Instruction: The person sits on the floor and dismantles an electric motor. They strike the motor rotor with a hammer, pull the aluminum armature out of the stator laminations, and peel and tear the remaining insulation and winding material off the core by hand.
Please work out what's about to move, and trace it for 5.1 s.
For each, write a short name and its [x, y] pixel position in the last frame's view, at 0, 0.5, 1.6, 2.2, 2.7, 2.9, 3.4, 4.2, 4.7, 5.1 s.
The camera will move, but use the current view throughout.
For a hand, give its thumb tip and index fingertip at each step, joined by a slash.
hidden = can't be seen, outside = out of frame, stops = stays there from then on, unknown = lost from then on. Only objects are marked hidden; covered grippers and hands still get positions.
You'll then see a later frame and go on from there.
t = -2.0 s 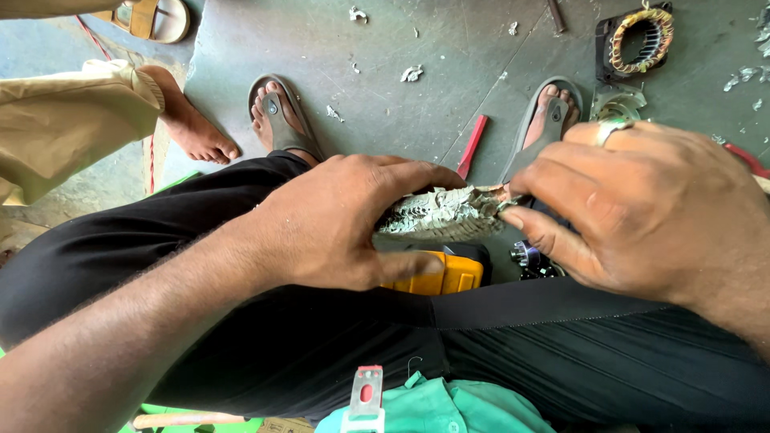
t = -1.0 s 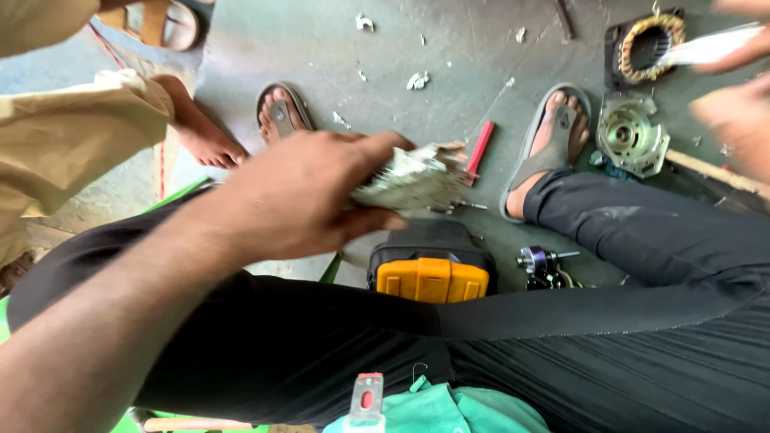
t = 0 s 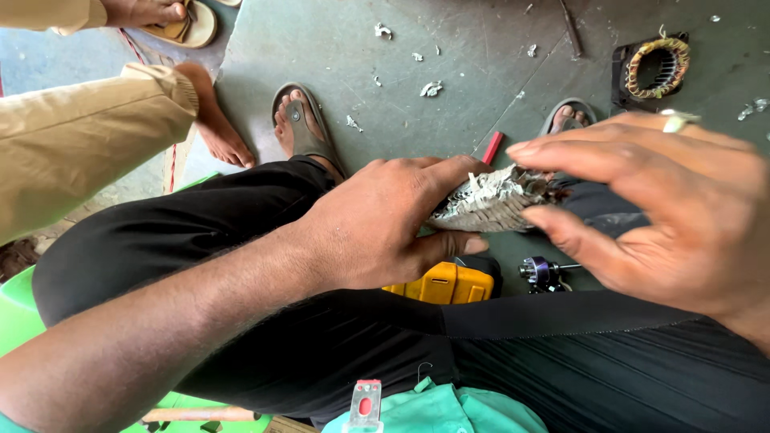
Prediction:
aluminum finned core with copper tubes: [479, 202] [483, 202] [423, 176] [445, 198] [494, 188] [494, 189] [494, 193] [512, 175] [441, 172] [456, 187]
left hand: [479, 250]/[485, 165] [479, 247]/[482, 173] [462, 183]/[481, 142] [462, 199]/[485, 157] [479, 190]/[499, 141] [478, 195]/[506, 137] [465, 224]/[494, 141] [481, 218]/[500, 141] [448, 166]/[454, 129] [451, 229]/[461, 155]
right hand: [533, 213]/[542, 154] [546, 200]/[552, 184] [549, 202]/[550, 196] [547, 224]/[560, 211] [581, 209]/[616, 178] [596, 196]/[625, 165] [554, 202]/[572, 170] [585, 155]/[613, 129] [537, 169]/[542, 154] [536, 205]/[552, 190]

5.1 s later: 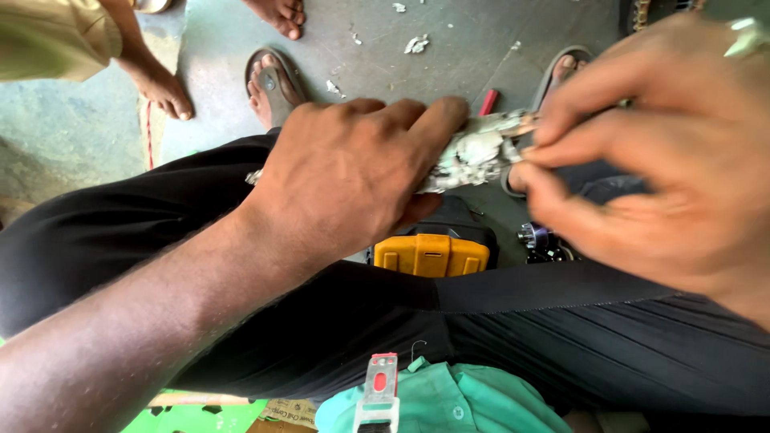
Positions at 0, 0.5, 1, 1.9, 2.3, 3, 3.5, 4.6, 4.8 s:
aluminum finned core with copper tubes: [439, 154] [428, 143] [431, 142] [459, 150] [441, 159] [444, 207] [458, 185] [399, 172] [297, 151]
left hand: [437, 201]/[442, 115] [424, 169]/[417, 125] [428, 150]/[421, 100] [459, 216]/[463, 68] [483, 202]/[463, 99] [473, 83]/[476, 143] [479, 213]/[439, 138] [441, 153]/[407, 115] [308, 41]/[323, 82]
right hand: [529, 171]/[548, 153] [537, 147]/[547, 117] [509, 142]/[533, 118] [519, 188]/[538, 169] [516, 177]/[530, 155] [529, 191]/[561, 168] [535, 224]/[533, 208] [544, 297]/[567, 281] [603, 148]/[617, 103]

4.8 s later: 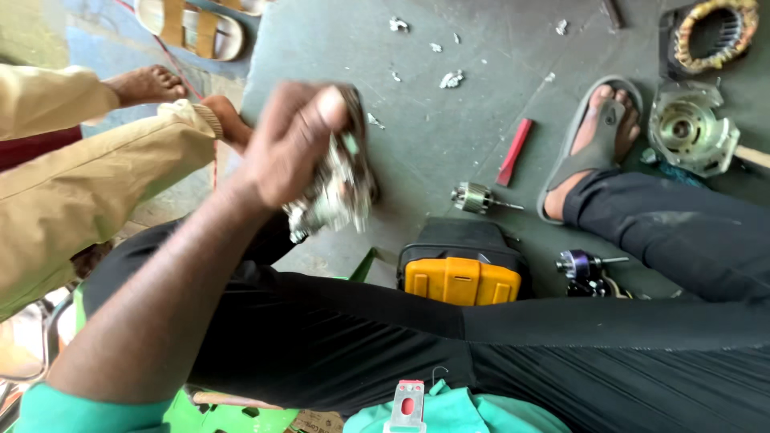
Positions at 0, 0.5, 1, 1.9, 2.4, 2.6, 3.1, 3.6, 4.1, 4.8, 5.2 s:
aluminum finned core with copper tubes: [331, 186] [389, 199] [406, 227] [428, 236] [499, 172] [498, 188] [476, 182] [469, 186] [503, 173] [493, 173] [499, 180]
left hand: [341, 97]/[356, 126] [432, 115]/[437, 182] [444, 99]/[481, 202] [392, 89]/[559, 118] [489, 224]/[577, 88] [473, 236]/[579, 104] [491, 228]/[547, 134] [447, 222]/[529, 99] [495, 228]/[525, 146] [478, 221]/[508, 142] [478, 228]/[511, 148]
right hand: [615, 187]/[626, 146] [551, 216]/[529, 154] [488, 221]/[487, 178] [536, 159]/[549, 145] [579, 125]/[621, 102] [601, 169]/[633, 83] [593, 171]/[604, 81] [591, 183]/[599, 119] [544, 185]/[545, 147] [552, 191]/[539, 162] [547, 198]/[567, 175]

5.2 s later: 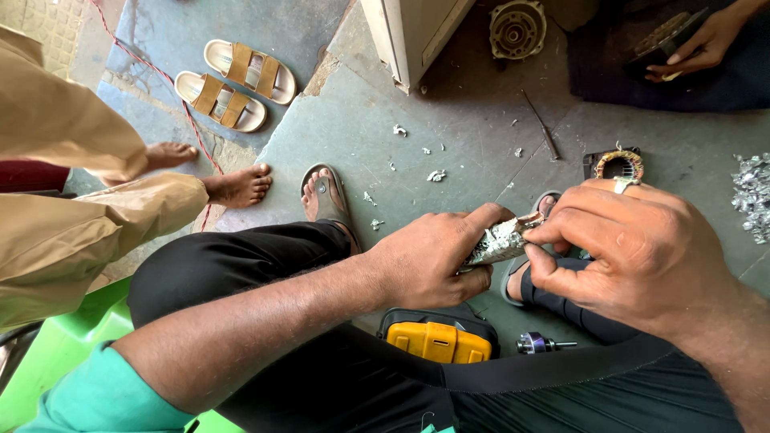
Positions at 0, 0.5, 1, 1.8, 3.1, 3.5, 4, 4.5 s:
aluminum finned core with copper tubes: [496, 243] [503, 238] [500, 249] [511, 246] [519, 223] [566, 207] [572, 204] [521, 214]
left hand: [480, 277]/[504, 222] [497, 270]/[514, 213] [480, 280]/[494, 237] [507, 279]/[517, 226] [530, 269]/[572, 213] [575, 266]/[583, 146] [567, 269]/[575, 131] [507, 266]/[531, 150]
right hand: [534, 253]/[546, 237] [537, 240]/[562, 237] [530, 256]/[541, 240] [550, 244]/[574, 230] [576, 165]/[589, 166] [616, 148]/[626, 148] [614, 170]/[627, 172] [542, 244]/[561, 215]

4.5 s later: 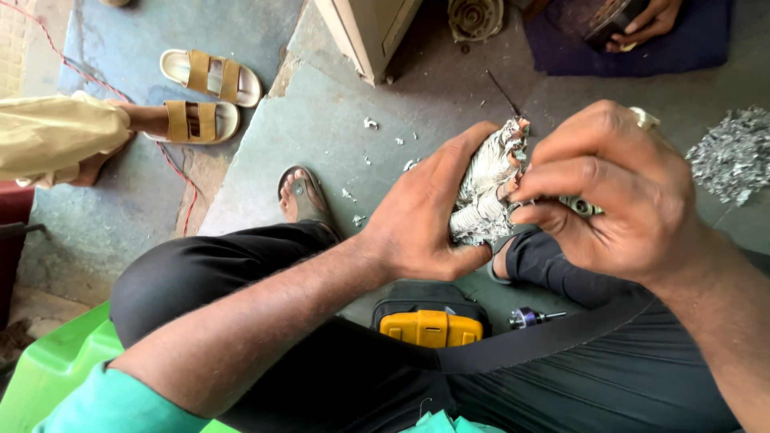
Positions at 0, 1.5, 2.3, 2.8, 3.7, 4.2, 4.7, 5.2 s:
aluminum finned core with copper tubes: [491, 190] [486, 226] [453, 268] [468, 258] [502, 231] [457, 255] [458, 255] [459, 264]
left hand: [484, 243]/[494, 126] [515, 287]/[490, 172] [479, 166]/[498, 220] [486, 152]/[497, 212] [491, 132]/[503, 180] [481, 159]/[487, 212] [485, 158]/[476, 221] [484, 162]/[482, 224]
right hand: [511, 217]/[526, 186] [516, 224]/[530, 200] [481, 258]/[492, 235] [505, 233]/[516, 243] [525, 198]/[543, 194] [498, 232]/[502, 212] [498, 240]/[497, 218] [500, 241]/[493, 225]

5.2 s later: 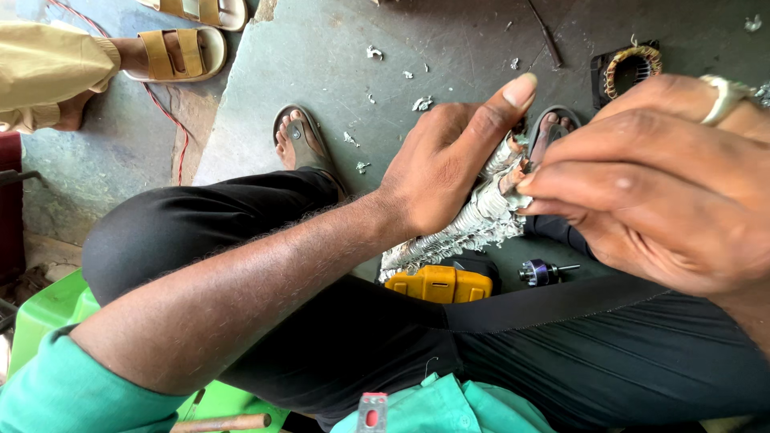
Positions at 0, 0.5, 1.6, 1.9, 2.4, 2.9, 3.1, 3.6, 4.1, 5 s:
aluminum finned core with copper tubes: [475, 219] [477, 215] [510, 207] [526, 204] [511, 168] [474, 187] [458, 212] [432, 226] [438, 235] [440, 232]
left hand: [517, 89]/[504, 170] [519, 81]/[523, 161] [526, 59]/[555, 103] [544, 59]/[558, 114] [540, 88]/[512, 108] [511, 81]/[486, 122] [502, 114]/[473, 108] [461, 112]/[452, 147] [457, 113]/[463, 135] [467, 123]/[451, 140]
right hand: [530, 194]/[524, 175] [557, 195]/[523, 195] [577, 160]/[595, 150] [586, 178]/[606, 162] [556, 230]/[573, 192] [569, 170]/[591, 111] [539, 191]/[571, 128] [500, 206]/[485, 108] [507, 182]/[478, 129] [507, 178]/[482, 134]

